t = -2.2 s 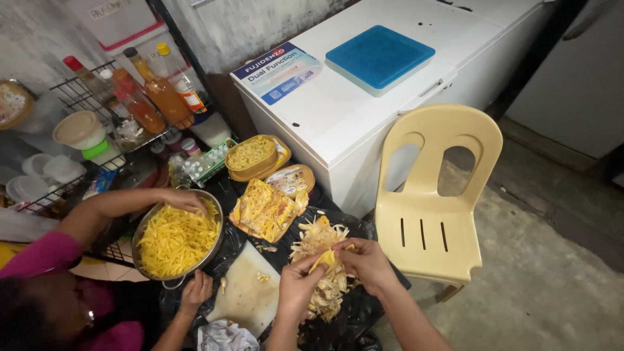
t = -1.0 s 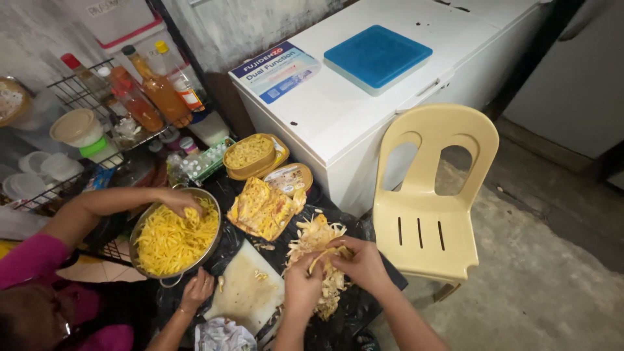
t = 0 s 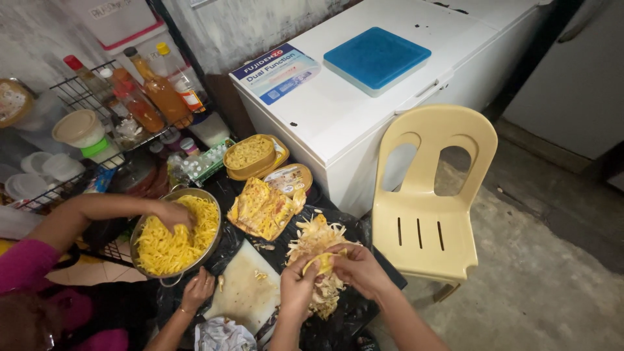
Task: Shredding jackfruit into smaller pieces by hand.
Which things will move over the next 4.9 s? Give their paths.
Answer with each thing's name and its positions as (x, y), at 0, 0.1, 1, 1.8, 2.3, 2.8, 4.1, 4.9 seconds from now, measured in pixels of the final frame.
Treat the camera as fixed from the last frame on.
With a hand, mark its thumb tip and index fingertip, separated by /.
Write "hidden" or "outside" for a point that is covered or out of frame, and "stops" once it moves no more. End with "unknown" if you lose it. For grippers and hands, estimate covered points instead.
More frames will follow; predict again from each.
large yellow jackfruit piece: (324, 260) (324, 258) (325, 256) (325, 253) (324, 262) (312, 262) (279, 268) (267, 271)
left hand: (318, 262)/(321, 258) (319, 263)/(323, 257) (318, 251)/(319, 250) (325, 249)/(322, 251) (318, 252)/(321, 250) (323, 266)/(321, 263) (279, 269)/(283, 265) (267, 277)/(269, 269)
right hand: (332, 258)/(328, 254) (329, 260)/(331, 259) (327, 260)/(327, 256) (330, 263)/(328, 254) (335, 251)/(331, 249) (329, 251)/(327, 254) (312, 259)/(309, 250) (309, 240)/(288, 233)

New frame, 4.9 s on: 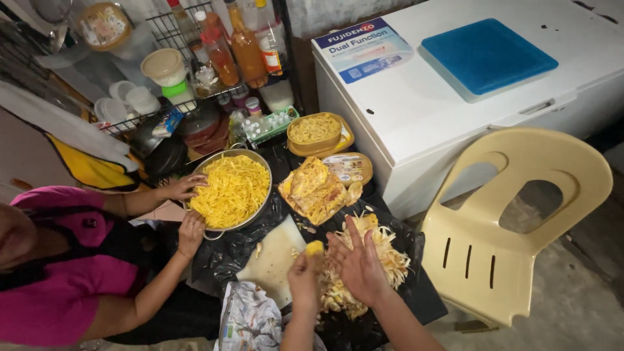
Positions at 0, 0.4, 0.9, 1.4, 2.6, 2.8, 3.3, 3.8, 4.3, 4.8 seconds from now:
small yellow jackfruit piece: hidden hidden hidden hidden (361, 235) (363, 238) (367, 231) (372, 235) (399, 241) (394, 242)
left hand: (313, 255)/(316, 249) (259, 213)/(249, 209) (348, 253)/(347, 243) (350, 247)/(350, 238) (358, 231)/(356, 225) (359, 232)/(354, 228) (358, 232)/(358, 227) (366, 238)/(367, 227) (392, 239)/(397, 228) (386, 244)/(383, 231)
right hand: (370, 232)/(347, 219) (379, 256)/(361, 248) (385, 260)/(383, 254) (363, 259)/(362, 257) (364, 244)/(363, 233) (365, 246)/(364, 233) (379, 237)/(376, 232) (381, 246)/(379, 242) (401, 247)/(401, 241) (406, 248)/(402, 242)

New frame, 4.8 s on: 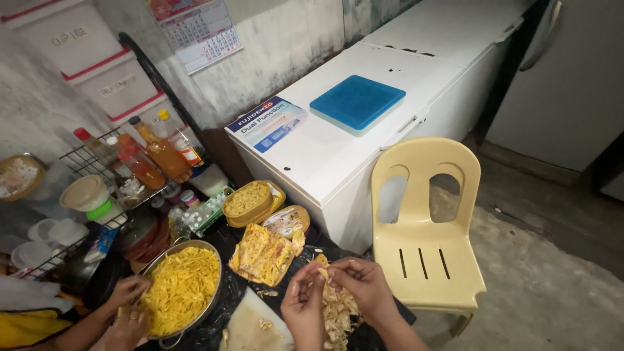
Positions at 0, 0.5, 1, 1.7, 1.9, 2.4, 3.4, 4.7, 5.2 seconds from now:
small yellow jackfruit piece: (324, 273) (323, 273) (321, 269) (304, 271) (292, 275) (233, 302) hidden hidden hidden
golden yellow jackfruit pod: (321, 259) (321, 259) (321, 259) (321, 259) (321, 259) (321, 259) (321, 259) (309, 275) (310, 273)
left hand: (320, 277)/(314, 267) (321, 277)/(319, 267) (318, 276)/(318, 267) (291, 276)/(295, 271) (279, 280)/(283, 275) (225, 303)/(228, 302) (308, 296)/(305, 285) (308, 281)/(300, 275) (307, 282)/(304, 275)
right hand: (333, 274)/(329, 271) (332, 273)/(329, 275) (333, 273)/(329, 269) (343, 263)/(340, 264) (331, 274)/(328, 270) (325, 297)/(327, 295) (330, 299)/(330, 293) (323, 291)/(321, 281) (315, 277)/(317, 267)

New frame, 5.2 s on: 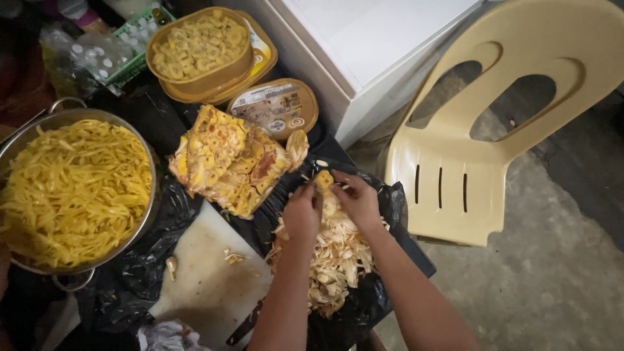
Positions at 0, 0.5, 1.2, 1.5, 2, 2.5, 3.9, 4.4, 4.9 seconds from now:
golden yellow jackfruit pod: (325, 180) (328, 179) (318, 182) (324, 184) (327, 179) (326, 180) (328, 180) (326, 189) (319, 193)
left hand: (318, 190)/(312, 179) (323, 190)/(316, 180) (318, 192)/(310, 188) (316, 196)/(312, 187) (315, 194)/(314, 182) (317, 188)/(315, 183) (315, 188)/(310, 184) (314, 209)/(312, 200) (307, 203)/(299, 206)
right hand: (332, 188)/(335, 173) (326, 190)/(335, 181) (331, 201)/(332, 197) (326, 194)/(326, 175) (325, 185)/(327, 174) (328, 190)/(325, 175) (332, 193)/(327, 181) (333, 199)/(329, 185) (328, 207)/(325, 190)

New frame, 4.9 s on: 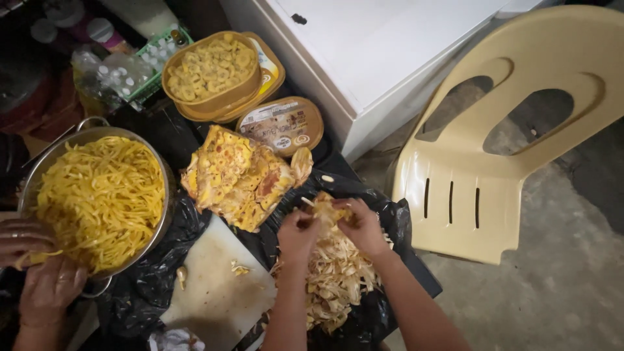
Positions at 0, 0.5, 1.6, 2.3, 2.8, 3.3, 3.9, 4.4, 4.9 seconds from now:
golden yellow jackfruit pod: (330, 212) (332, 212) (331, 221) (355, 265) (357, 279) (372, 293) (369, 295) (372, 299) (372, 307)
left hand: (319, 218)/(311, 221) (323, 217)/(319, 211) (324, 232)/(322, 225) (345, 266)/(345, 251) (338, 271)/(359, 265) (351, 287)/(353, 269) (350, 296)/(353, 287) (354, 293)/(355, 286) (348, 295)/(349, 289)
right hand: (339, 222)/(337, 206) (339, 222)/(336, 205) (345, 220)/(343, 206) (365, 279)/(367, 272) (382, 290)/(381, 277) (383, 308)/(388, 301) (385, 297)/(389, 291) (391, 302)/(396, 292) (383, 337)/(382, 315)

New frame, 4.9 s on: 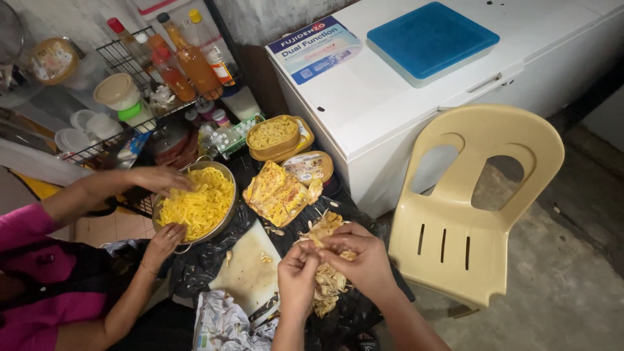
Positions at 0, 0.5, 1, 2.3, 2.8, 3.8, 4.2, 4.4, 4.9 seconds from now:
golden yellow jackfruit pod: (326, 250) (325, 252) (317, 244) (306, 249) (286, 258) hidden hidden hidden hidden
left hand: (317, 251)/(318, 247) (322, 256)/(323, 249) (312, 251)/(316, 246) (305, 253)/(308, 247) (291, 262)/(305, 241) (224, 222)/(229, 218) (324, 246)/(325, 241) (330, 235)/(332, 227) (334, 239)/(334, 223)
right hand: (325, 254)/(325, 242) (331, 248)/(333, 246) (328, 255)/(326, 249) (333, 242)/(336, 241) (325, 256)/(330, 250) (337, 263)/(339, 263) (345, 248)/(348, 246) (350, 228)/(352, 221) (337, 222)/(337, 218)

